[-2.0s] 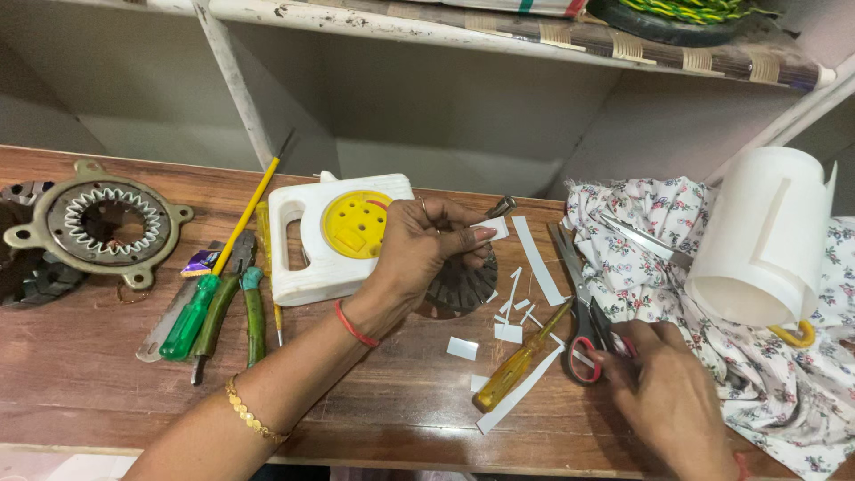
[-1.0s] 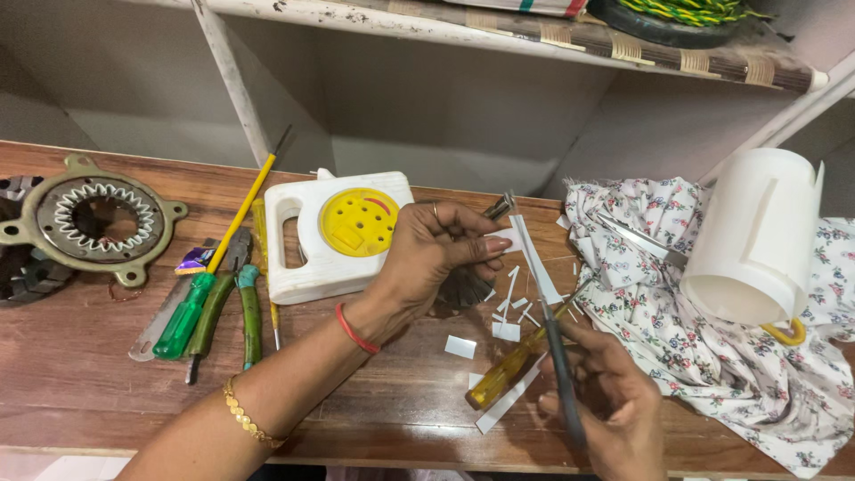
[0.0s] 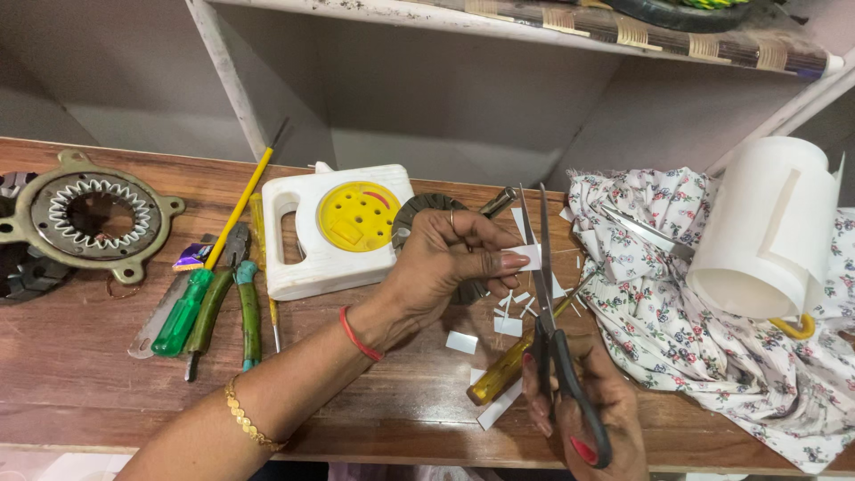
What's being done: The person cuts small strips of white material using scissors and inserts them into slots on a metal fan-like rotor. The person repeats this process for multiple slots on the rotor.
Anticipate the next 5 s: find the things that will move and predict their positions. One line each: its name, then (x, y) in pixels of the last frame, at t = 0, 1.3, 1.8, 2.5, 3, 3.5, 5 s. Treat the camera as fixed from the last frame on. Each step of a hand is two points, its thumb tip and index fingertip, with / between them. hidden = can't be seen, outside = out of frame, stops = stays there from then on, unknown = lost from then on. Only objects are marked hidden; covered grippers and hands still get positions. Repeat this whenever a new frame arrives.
scissors with black and red handles: (549, 329) (544, 339) (541, 353) (540, 359) (589, 321) (580, 304) (589, 345)
small white paper piece: (522, 258) (521, 265) (523, 284) (518, 290) (516, 281) (515, 275) (499, 253)
left hand: (510, 258)/(512, 247) (508, 261)/(511, 254) (516, 282)/(516, 275) (512, 288)/(511, 284) (515, 280)/(513, 274) (509, 278)/(510, 270) (491, 253)/(494, 242)
right hand: (571, 399)/(546, 353) (540, 401)/(551, 361) (537, 416)/(541, 377) (547, 421)/(543, 392) (590, 369)/(606, 342) (596, 344)/(614, 322) (483, 345)/(474, 323)

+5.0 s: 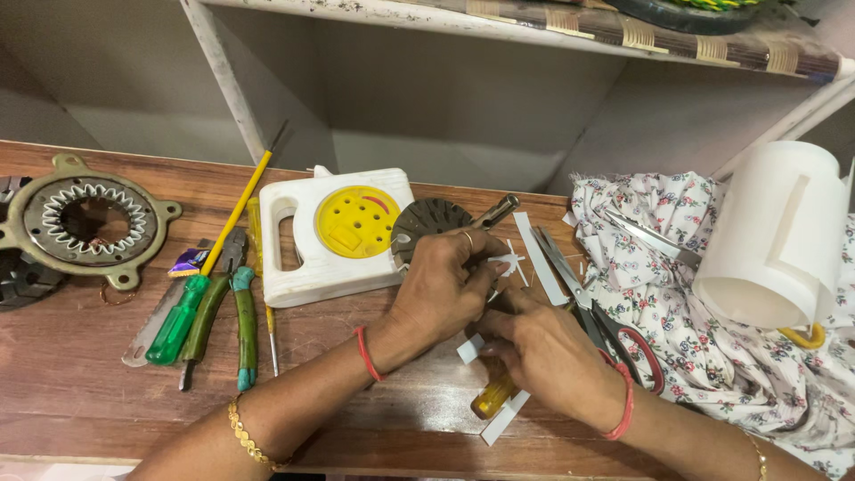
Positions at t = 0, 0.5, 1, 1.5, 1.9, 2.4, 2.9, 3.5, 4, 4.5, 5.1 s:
small white paper piece: hidden (505, 337) (497, 331) (516, 258) (514, 255) (512, 257) (513, 259) (527, 249) (517, 250) stops
left hand: (497, 263)/(500, 252) (498, 265)/(502, 253) (497, 265)/(501, 250) (497, 256)/(502, 242) (499, 256)/(504, 245) (500, 256)/(505, 242) (499, 260)/(504, 248) (498, 257)/(503, 238) (500, 264)/(507, 236) (482, 257)/(508, 227) (507, 261)/(502, 267)
right hand: (488, 356)/(479, 334) (509, 350)/(505, 318) (509, 343)/(511, 330) (518, 268)/(519, 258) (526, 258)/(524, 249) (524, 261)/(522, 252) (524, 260)/(522, 253) (536, 251)/(537, 236) (529, 259)/(524, 238) (535, 252)/(532, 244) (534, 256)/(529, 245)

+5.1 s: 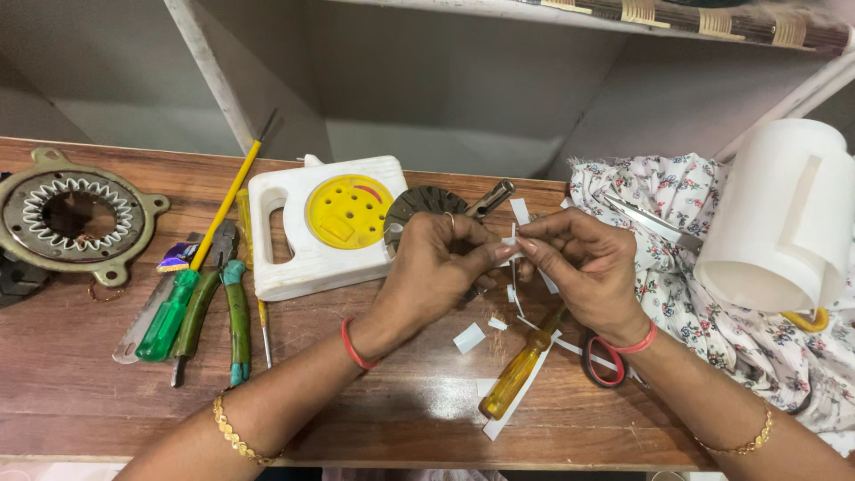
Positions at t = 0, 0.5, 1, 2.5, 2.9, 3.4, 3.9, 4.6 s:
right hand: (530, 245)/(524, 233) (519, 258)/(514, 229) (522, 257)/(523, 248) (510, 266)/(521, 238) (517, 267)/(525, 241) (517, 268)/(522, 244) (517, 272)/(519, 244) (514, 283)/(515, 252)

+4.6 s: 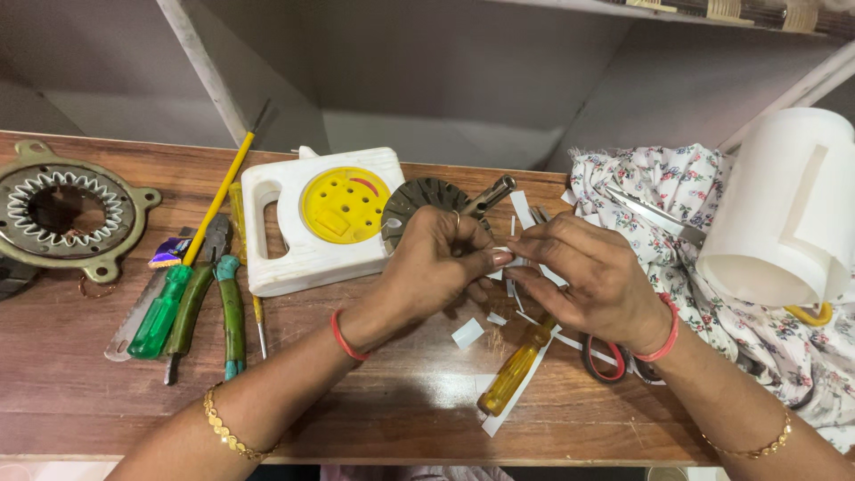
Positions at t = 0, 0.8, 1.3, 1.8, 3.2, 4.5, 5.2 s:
scissors with black and red handles: (605, 355) (590, 295) (590, 327) (550, 322) stops
small white paper piece: (513, 258) (511, 238) (510, 236) (517, 246) (522, 254) (523, 257) (525, 261)
small white paper piece: (513, 258) (511, 239) (510, 236) (518, 246) (521, 254) (522, 256) (524, 261)
left hand: (506, 253)/(494, 267) (503, 236)/(494, 253) (501, 234)/(492, 250) (512, 244)/(506, 255) (513, 255)/(513, 263) stops
right hand: (515, 280)/(516, 249) (613, 352)/(624, 308) (587, 402)/(603, 323) (548, 393)/(557, 327) (590, 403)/(541, 353) (597, 407)/(543, 345) (580, 406)/(543, 365)

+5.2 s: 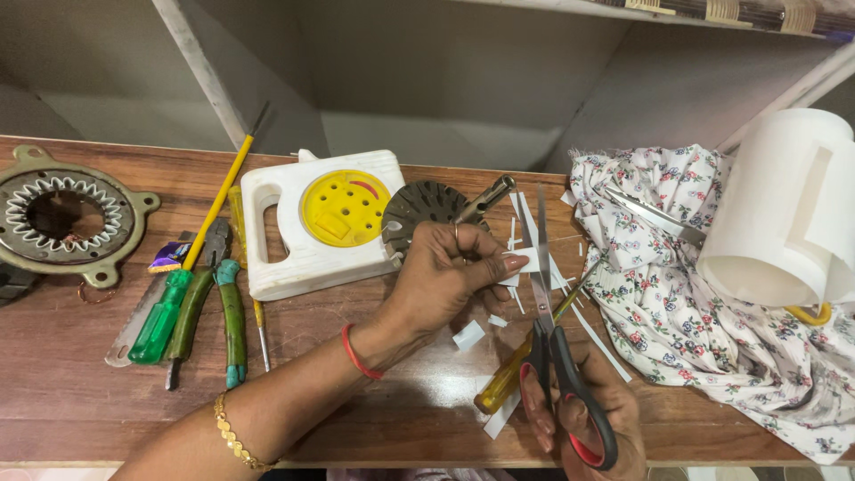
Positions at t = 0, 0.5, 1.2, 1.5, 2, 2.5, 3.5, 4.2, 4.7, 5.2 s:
scissors with black and red handles: (548, 325) (545, 333) (572, 319) (566, 299) (589, 303) stops
slotted metal rotor with shaft: (432, 219) (432, 219) (432, 219) (432, 219) (432, 219) (432, 219) (432, 219) (432, 219) (453, 239) (464, 244)
small white paper piece: (524, 261) (527, 265) (526, 264) (528, 263) (531, 247) (516, 257) (510, 269) (516, 265) (523, 247) (527, 239)
small white paper piece: (522, 261) (526, 265) (525, 264) (524, 265) (503, 265) (489, 284) (462, 319) stops
left hand: (515, 260)/(513, 268) (520, 265)/(515, 274) (522, 265)/(517, 273) (519, 268)/(514, 275) (498, 275)/(507, 253) (491, 319)/(489, 290) (507, 269)/(498, 211) (506, 265)/(511, 231) (447, 234)/(380, 214) (436, 247)/(408, 203)
right hand: (579, 405)/(542, 363) (563, 406)/(542, 374) (568, 381)/(576, 352) (582, 344)/(590, 302) (541, 255)/(533, 249) (528, 261)/(528, 256) (517, 290)/(510, 246) (521, 279)/(521, 255) (530, 255)/(530, 248) (534, 244)/(535, 238)

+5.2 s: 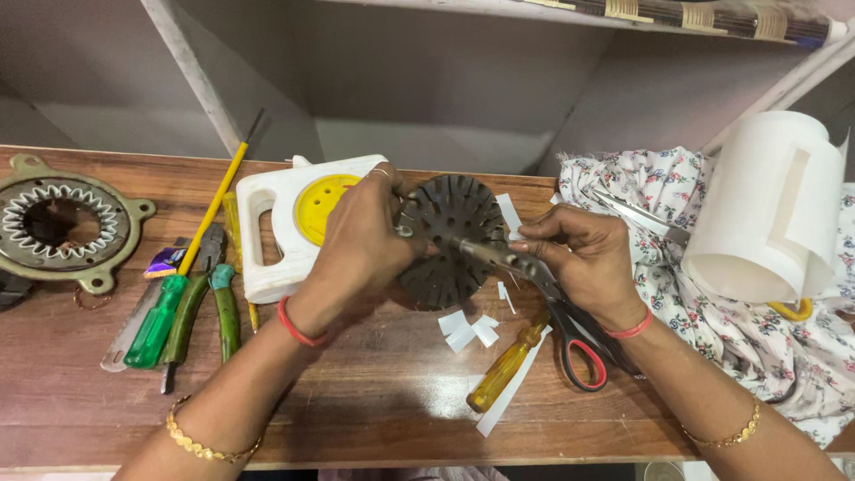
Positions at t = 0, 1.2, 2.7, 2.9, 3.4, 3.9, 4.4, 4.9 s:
slotted metal rotor with shaft: (449, 242) (458, 218) (462, 206) stops
small white paper piece: (516, 239) (532, 184) (483, 203) (485, 204) (478, 208) (481, 212) (480, 212) (478, 203)
left hand: (426, 248)/(399, 205) (457, 232)/(403, 129) (460, 244)/(457, 214) (457, 248)/(452, 230) (456, 246)/(450, 233) (461, 247)/(461, 220) (460, 254)/(467, 220) (467, 246)/(467, 179)
right hand: (522, 244)/(523, 239) (538, 196)/(542, 182) (488, 211)/(491, 205) (490, 210)/(501, 207) (482, 218)/(487, 213) (500, 221)/(482, 186) (490, 228)/(475, 201) (487, 229)/(477, 190)

